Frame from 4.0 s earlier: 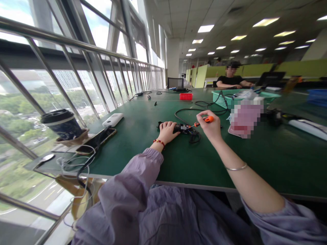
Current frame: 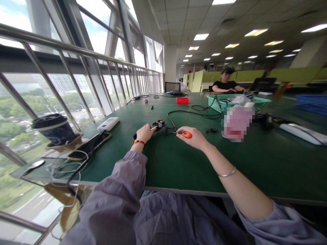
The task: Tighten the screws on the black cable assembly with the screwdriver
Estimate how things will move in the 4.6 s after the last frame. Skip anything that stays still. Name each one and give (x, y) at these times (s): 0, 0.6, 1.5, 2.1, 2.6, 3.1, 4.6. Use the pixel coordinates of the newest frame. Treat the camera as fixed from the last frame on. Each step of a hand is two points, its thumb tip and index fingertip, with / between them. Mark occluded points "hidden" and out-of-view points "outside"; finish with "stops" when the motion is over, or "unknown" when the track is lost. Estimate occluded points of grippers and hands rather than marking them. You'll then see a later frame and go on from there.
orange-handled screwdriver: (184, 134) (184, 136) (199, 125) (193, 131) (193, 131) (193, 131) (187, 131)
black cable assembly: (151, 130) (113, 130) (169, 132) (176, 134) stops
left hand: (155, 128)/(150, 129) (117, 130)/(115, 126) (170, 135)/(171, 128) (136, 130)/(140, 126) (122, 134)/(125, 129) (130, 132)/(135, 131) (176, 130)/(179, 130)
right hand: (178, 135)/(177, 134) (178, 141)/(177, 138) (193, 125)/(194, 121) (189, 133)/(190, 131) (189, 133)/(190, 131) (189, 133)/(190, 131) (184, 136)/(183, 133)

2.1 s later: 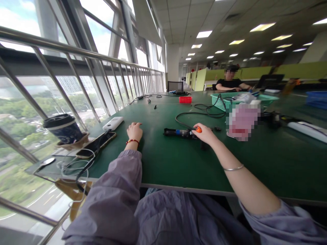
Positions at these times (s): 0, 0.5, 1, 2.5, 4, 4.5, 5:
orange-handled screwdriver: (197, 129) (197, 130) (197, 129) (191, 130) (191, 131) (191, 131) (203, 122)
left hand: (141, 129)/(144, 125) (127, 133)/(130, 128) (134, 131)/(140, 130) (180, 129)/(183, 129) (185, 132)/(186, 132) (184, 133)/(185, 133) (180, 136)/(181, 127)
right hand: (193, 132)/(193, 129) (193, 131)/(193, 130) (193, 132)/(194, 130) (188, 135)/(186, 131) (189, 136)/(186, 132) (188, 136)/(186, 132) (200, 117)/(201, 122)

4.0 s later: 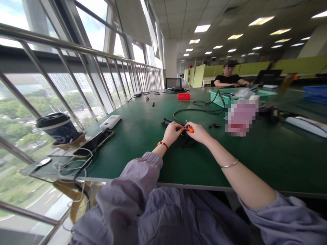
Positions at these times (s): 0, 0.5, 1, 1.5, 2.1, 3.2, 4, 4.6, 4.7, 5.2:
orange-handled screwdriver: (190, 128) (190, 128) (201, 118) (200, 121) (198, 122) (195, 118) (196, 120) (197, 123) stops
left hand: (184, 128)/(184, 129) (183, 130)/(183, 130) (179, 133)/(180, 123) stops
right hand: (188, 132)/(184, 128) (187, 133)/(184, 129) (199, 113)/(199, 118) (197, 115)/(197, 122) (192, 118)/(194, 114) (191, 119)/(192, 110) (191, 119)/(193, 112) (190, 119)/(195, 108) (190, 118)/(193, 114) (195, 118)/(195, 123)

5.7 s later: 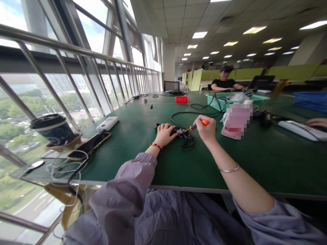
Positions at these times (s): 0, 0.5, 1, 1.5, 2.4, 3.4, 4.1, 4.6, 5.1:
orange-handled screwdriver: (198, 125) (198, 124) (197, 124) (196, 126) (195, 126) (190, 129) (191, 124) (193, 123) (190, 128)
black cable assembly: (174, 131) (174, 131) (174, 130) (173, 130) (170, 132) (109, 129) (113, 126) (176, 131) (176, 132)
left hand: (178, 134)/(176, 128) (178, 134)/(176, 128) (178, 134)/(176, 128) (178, 134)/(176, 128) (175, 136)/(171, 129) (116, 129)/(110, 125) (115, 125)/(114, 120) (180, 134)/(179, 129) (125, 132)/(131, 126)
right hand: (197, 121)/(195, 126) (196, 120)/(194, 126) (191, 119)/(192, 121) (190, 120)/(191, 121) (190, 120)/(189, 126) (182, 127)/(184, 131) (184, 126)/(185, 125) (189, 127)/(187, 122) (189, 134)/(186, 127)

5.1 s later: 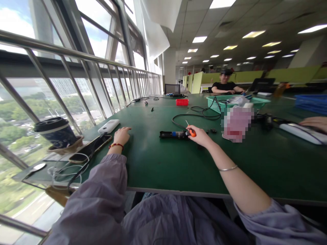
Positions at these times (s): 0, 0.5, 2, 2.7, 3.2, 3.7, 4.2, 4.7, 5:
left hand: (126, 135)/(133, 129) (119, 140)/(128, 136) (143, 137)/(146, 140) (171, 131)/(174, 133) (176, 133)/(177, 134) (177, 133)/(178, 134) stops
right hand: (189, 137)/(186, 130) (189, 137)/(186, 130) (184, 137)/(180, 129) (183, 138)/(180, 130) (183, 138)/(179, 130) (183, 138)/(179, 130) (183, 138)/(179, 130) (183, 138)/(180, 130) (183, 138)/(182, 131)

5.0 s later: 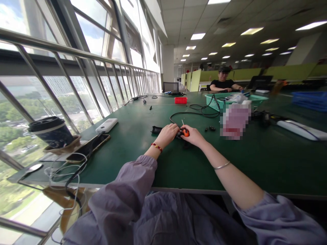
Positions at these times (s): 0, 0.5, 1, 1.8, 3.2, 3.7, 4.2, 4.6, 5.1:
left hand: (177, 132)/(178, 132) (176, 131)/(178, 133) (176, 136)/(179, 134) (176, 131)/(175, 127) (174, 137)/(172, 132) (173, 134)/(174, 132) (172, 133)/(174, 132) (171, 138)/(173, 131) (173, 138)/(173, 128)
right hand: (182, 137)/(181, 129) (181, 136)/(180, 129) (181, 135)/(181, 129) (183, 135)/(183, 131) (188, 133)/(184, 128) (186, 137)/(181, 132) (186, 135)/(180, 132) (186, 135)/(181, 132) (184, 131)/(180, 130)

